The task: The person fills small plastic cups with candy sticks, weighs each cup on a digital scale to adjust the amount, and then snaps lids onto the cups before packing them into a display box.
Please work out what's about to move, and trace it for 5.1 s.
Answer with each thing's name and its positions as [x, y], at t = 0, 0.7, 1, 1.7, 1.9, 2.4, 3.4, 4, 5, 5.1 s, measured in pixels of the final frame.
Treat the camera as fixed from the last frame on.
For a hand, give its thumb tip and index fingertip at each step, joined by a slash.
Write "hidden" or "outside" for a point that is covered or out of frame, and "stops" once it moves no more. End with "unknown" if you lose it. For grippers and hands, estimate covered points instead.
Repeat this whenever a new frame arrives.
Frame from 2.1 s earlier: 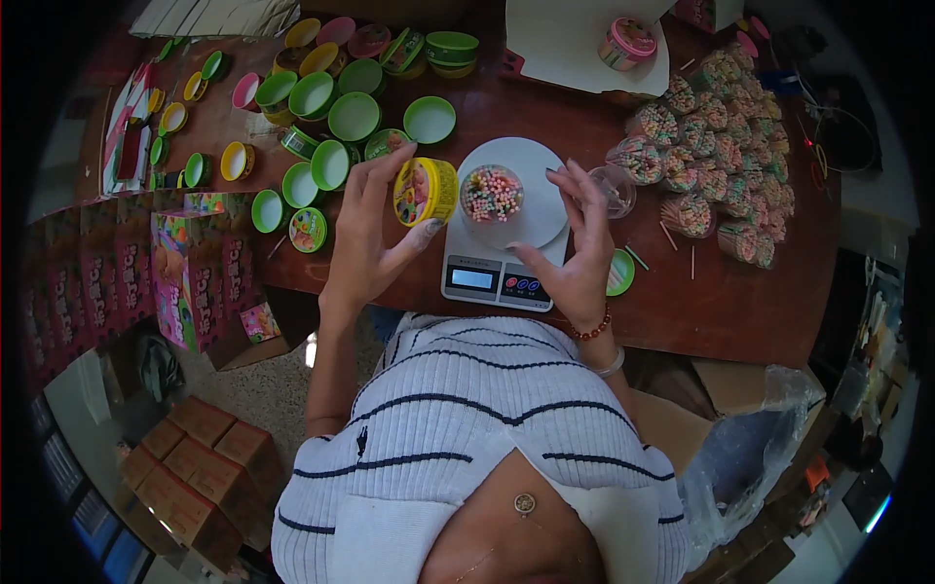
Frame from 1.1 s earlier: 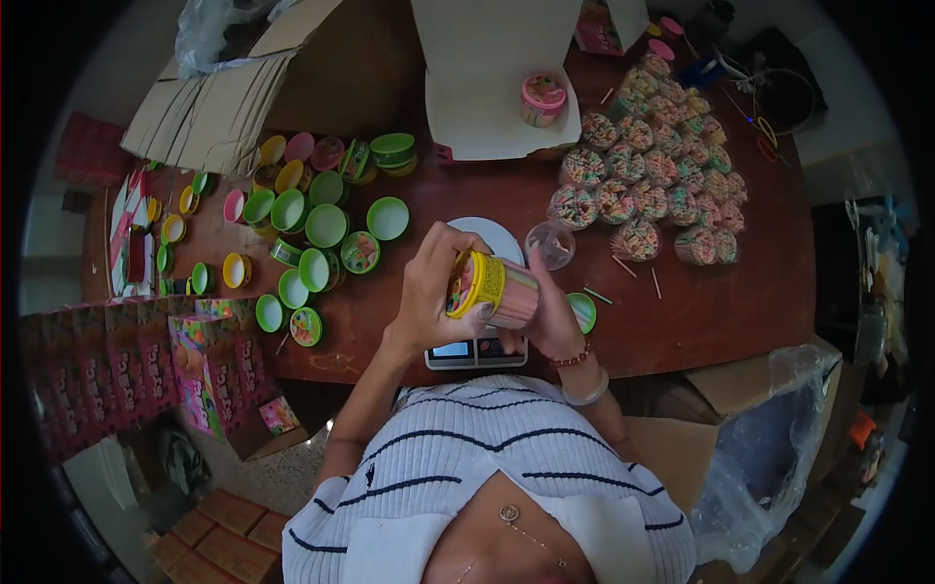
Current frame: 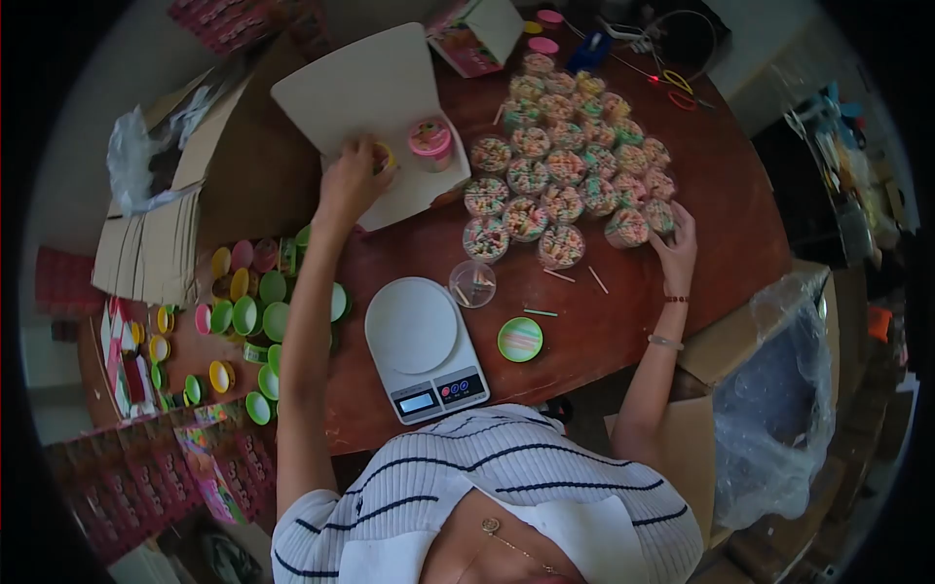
clear cup full of candy sticks: [659, 218] [408, 333] [404, 340] stops
green lid with printed label: hidden [286, 257] [258, 295] [338, 382] stops
left hand: [385, 170]/[371, 143] [293, 273]/[277, 235] [276, 301]/[236, 284] [352, 395]/[322, 358] [362, 395]/[335, 359] stops
right hand: [647, 228]/[670, 202] [410, 356]/[406, 305] [484, 329]/[507, 282] [449, 330]/[441, 311] [410, 348]/[402, 340] [394, 351]/[392, 346] [577, 246]/[579, 240] [415, 344]/[404, 336] [403, 353]/[398, 350] [400, 354]/[396, 349]

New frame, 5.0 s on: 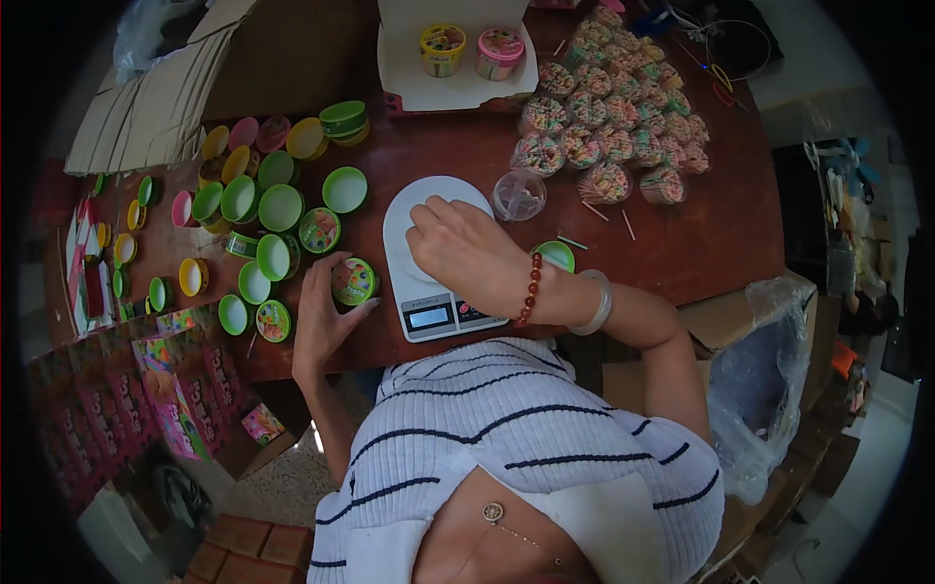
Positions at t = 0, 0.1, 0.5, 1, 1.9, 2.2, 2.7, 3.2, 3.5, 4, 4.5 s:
clear cup full of candy sticks: [441, 239] [441, 239] [441, 239] [441, 239] [441, 239] [441, 239] [441, 239] [456, 253] [470, 251] [475, 229] [520, 221]
green lid with printed label: [352, 282] [352, 281] [353, 282] [353, 281] [353, 282] [353, 281] [346, 280] [435, 244] [424, 239] [432, 222] [489, 202]
left hand: [373, 304]/[346, 256] [372, 303]/[346, 255] [374, 302]/[348, 254] [372, 303]/[345, 256] [371, 304]/[344, 256] [372, 305]/[346, 257] [366, 302]/[334, 253] [452, 273]/[445, 208] [432, 239]/[421, 203] [459, 235]/[435, 187] [519, 217]/[503, 164]
right hand: [442, 253]/[437, 248] [439, 253]/[434, 247] [440, 255]/[437, 251] [440, 246]/[437, 240] [448, 251]/[446, 239] [609, 194]/[614, 187] [601, 186]/[609, 165] [441, 276]/[453, 208] [451, 283]/[466, 224] [488, 253]/[498, 173] [555, 231]/[536, 178]

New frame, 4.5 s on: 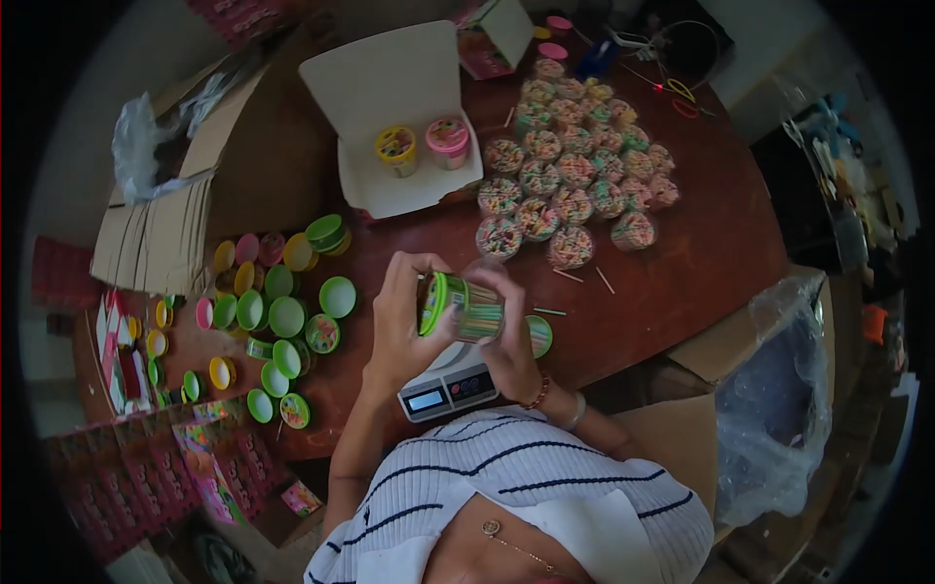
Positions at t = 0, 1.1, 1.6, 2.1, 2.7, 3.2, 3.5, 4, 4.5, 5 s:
clear cup full of candy sticks: [476, 312] hidden [368, 174] stops
green lid with printed label: [440, 305] hidden [361, 162] stops
clear cup full of candy sticks: [570, 247] [486, 302] [406, 328] stops
green lid with printed label: [337, 296] [337, 296] [341, 301] [303, 360] [351, 381] stops
left hand: [464, 316]/[442, 271] [384, 156]/[365, 136] [344, 317]/[346, 268] [323, 376]/[293, 361] [368, 394]/[346, 385] stops
right hand: [490, 326]/[474, 277] [472, 323]/[492, 266] [450, 324]/[468, 251] [472, 330]/[462, 313] [540, 316]/[537, 300] [524, 337]/[523, 327] [527, 339]/[526, 330] [532, 336]/[534, 329] [411, 334]/[405, 322] [596, 273]/[606, 266]

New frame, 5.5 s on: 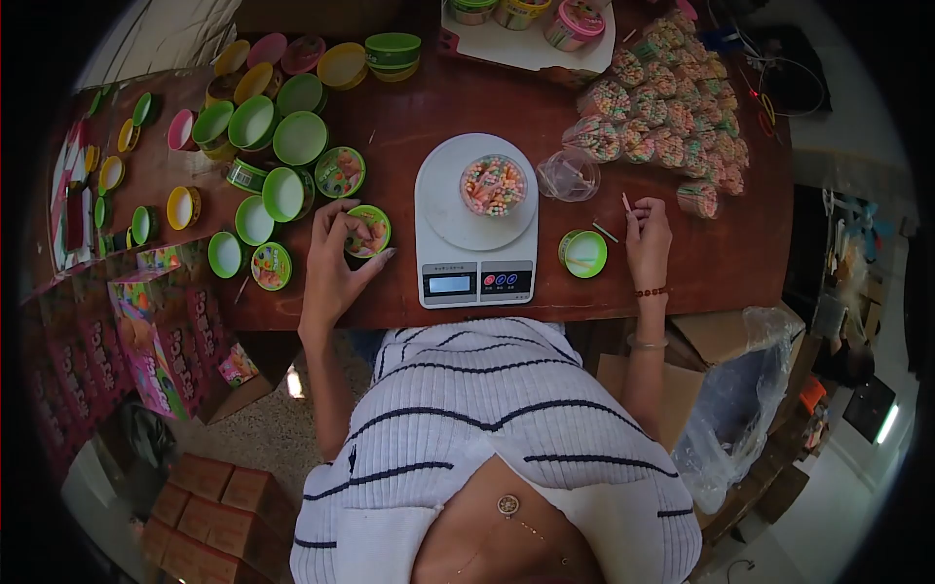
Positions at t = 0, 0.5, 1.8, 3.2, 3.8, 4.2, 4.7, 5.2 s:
nearly empty clear plastic cup: [568, 175] [568, 175] [568, 175] [568, 175] [590, 184] [639, 215] [643, 219] [624, 207]
pink candy stick: [628, 217] [568, 203] hidden hidden hidden hidden hidden hidden
pink candy stick: [627, 204] [571, 198] hidden hidden hidden hidden hidden hidden
small bunch of candy sticks: hidden hidden hidden hidden [611, 193] [629, 192] [646, 191] [659, 191]
left hand: [384, 252]/[360, 234] [384, 251]/[360, 231] [468, 181]/[459, 113] [394, 219]/[417, 188] [571, 202]/[600, 153] [611, 228]/[667, 187] [650, 226]/[683, 196] [610, 203]/[654, 182]
right hand: [630, 212]/[637, 207] [576, 201]/[579, 187] [567, 231]/[587, 201] [491, 220]/[492, 200] [585, 197]/[618, 161] [676, 200]/[649, 167] [648, 197]/[643, 177] [662, 194]/[658, 173]

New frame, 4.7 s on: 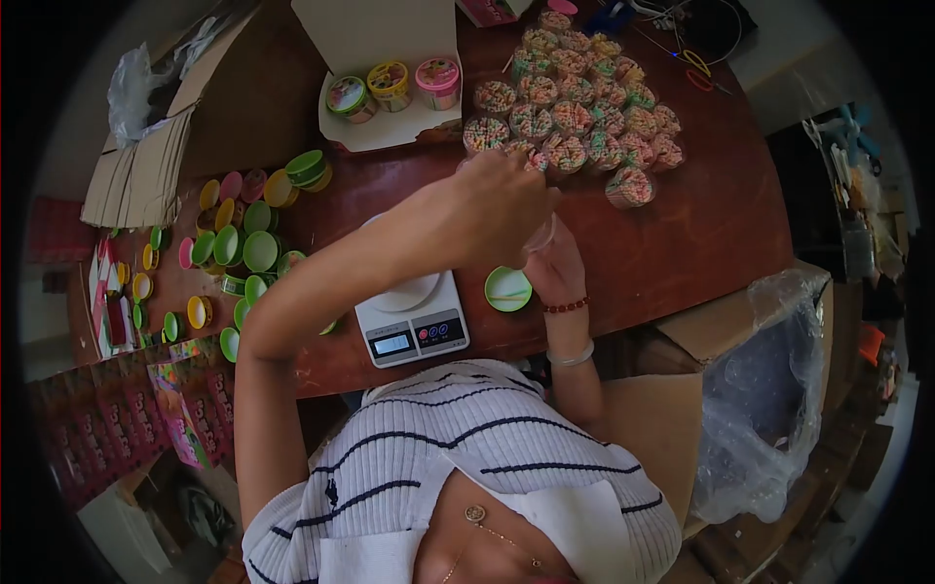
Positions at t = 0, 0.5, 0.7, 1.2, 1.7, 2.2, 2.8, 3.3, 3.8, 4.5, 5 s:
green lid with printed label: [327, 323] [327, 323] [327, 323] [327, 323] [327, 323] [327, 323] [327, 323] [327, 323] [327, 323] [328, 313] [326, 301]
nearly empty clear plastic cup: [538, 234] [512, 230] [512, 230] [518, 235] stops
small bunch of candy sticks: [545, 204] [567, 198] [585, 201] [536, 186] [515, 224] [453, 263] hidden hidden hidden hidden [501, 274]
left hand: [512, 238]/[544, 193] [492, 232]/[528, 194] [499, 238]/[522, 208] [515, 201]/[515, 176] [367, 226]/[373, 207] [340, 264]/[340, 250] [349, 276]/[352, 255] [347, 267]/[358, 226] [386, 274]/[365, 214] [337, 325]/[314, 285] [331, 317]/[304, 271]
right hand: [547, 210]/[530, 193] [570, 200]/[563, 182] [598, 203]/[592, 184] [537, 193]/[527, 172] [509, 197]/[504, 188] [393, 279]/[392, 244] [369, 295]/[374, 238] [374, 298]/[383, 244] [376, 297]/[384, 242] [525, 277]/[513, 252] [474, 295]/[469, 265]

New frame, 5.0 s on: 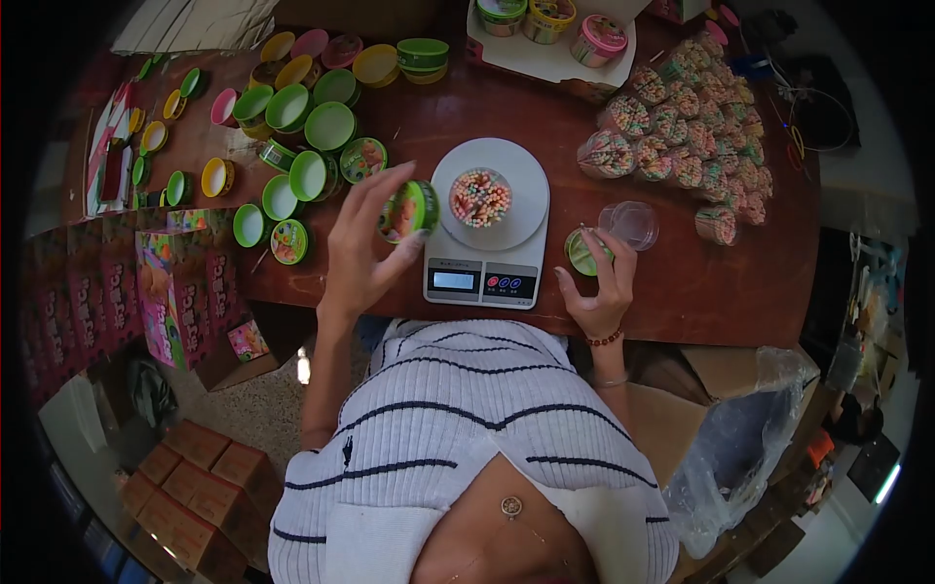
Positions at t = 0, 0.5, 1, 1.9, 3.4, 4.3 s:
clear cup full of candy sticks: [479, 200] [484, 204] [528, 180] [608, 238] [487, 32] [487, 32]
green lid with printed label: [408, 212] [440, 182] [494, 157] [635, 228] [487, 14] [487, 14]
left hand: [417, 234]/[409, 170] [467, 198]/[452, 142] [511, 174]/[496, 119] [622, 241]/[658, 201] [421, 176]/[434, 144] unknown
right hand: [566, 264]/[581, 235] [463, 232]/[490, 171] [596, 176]/[540, 142] [657, 218]/[634, 210] [595, 279]/[613, 259] [647, 276]/[660, 266]

